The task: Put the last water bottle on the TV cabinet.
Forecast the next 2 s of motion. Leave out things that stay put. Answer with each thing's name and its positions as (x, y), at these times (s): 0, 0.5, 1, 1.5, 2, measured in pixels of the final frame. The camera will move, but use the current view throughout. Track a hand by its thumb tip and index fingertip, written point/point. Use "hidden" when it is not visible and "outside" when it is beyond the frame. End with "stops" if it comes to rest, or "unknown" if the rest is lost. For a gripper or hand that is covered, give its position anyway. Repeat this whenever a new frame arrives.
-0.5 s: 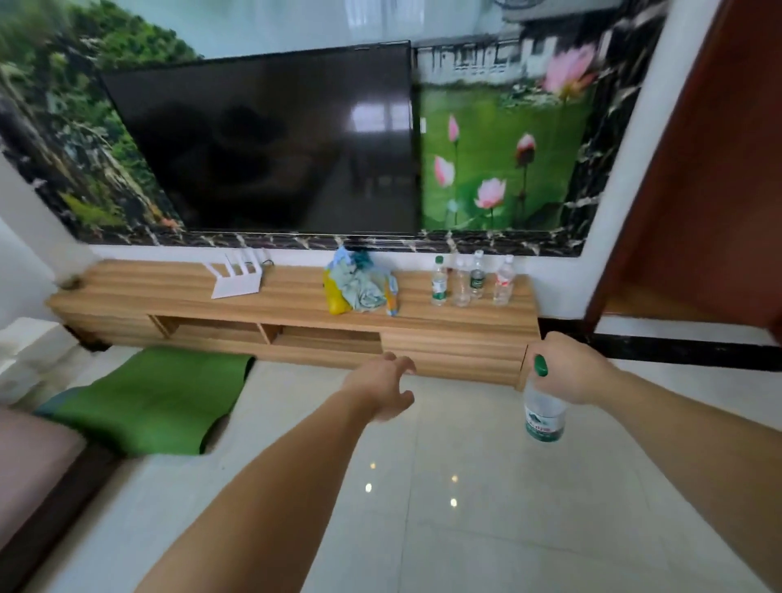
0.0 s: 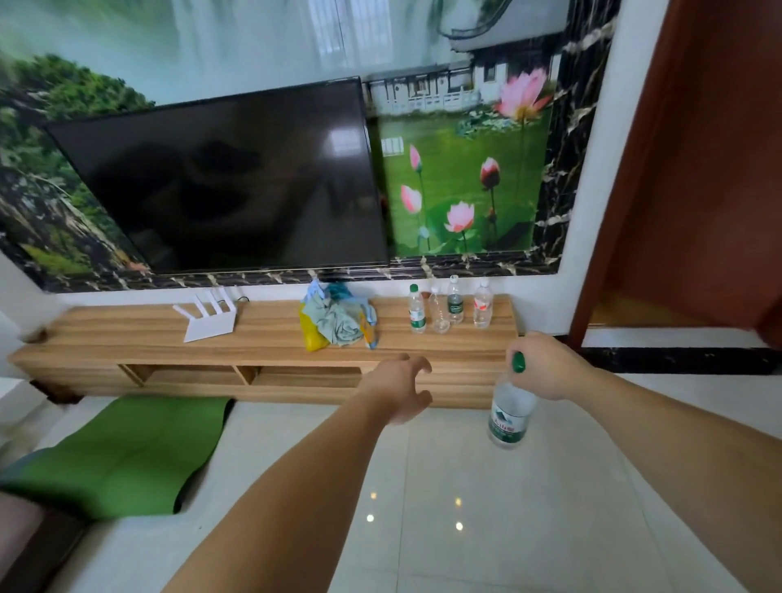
green-capped clear water bottle: (511, 406) (484, 316) (479, 282) (493, 279) (482, 278)
left hand: (428, 392)/(428, 366) (429, 316)/(430, 302) (437, 280)/(440, 272) (452, 266)/(451, 263) (448, 268)/(446, 267)
right hand: (514, 376)/(512, 374) (488, 300)/(484, 298) (487, 270)/(482, 266) (496, 276)/(493, 272) (485, 279)/(484, 275)

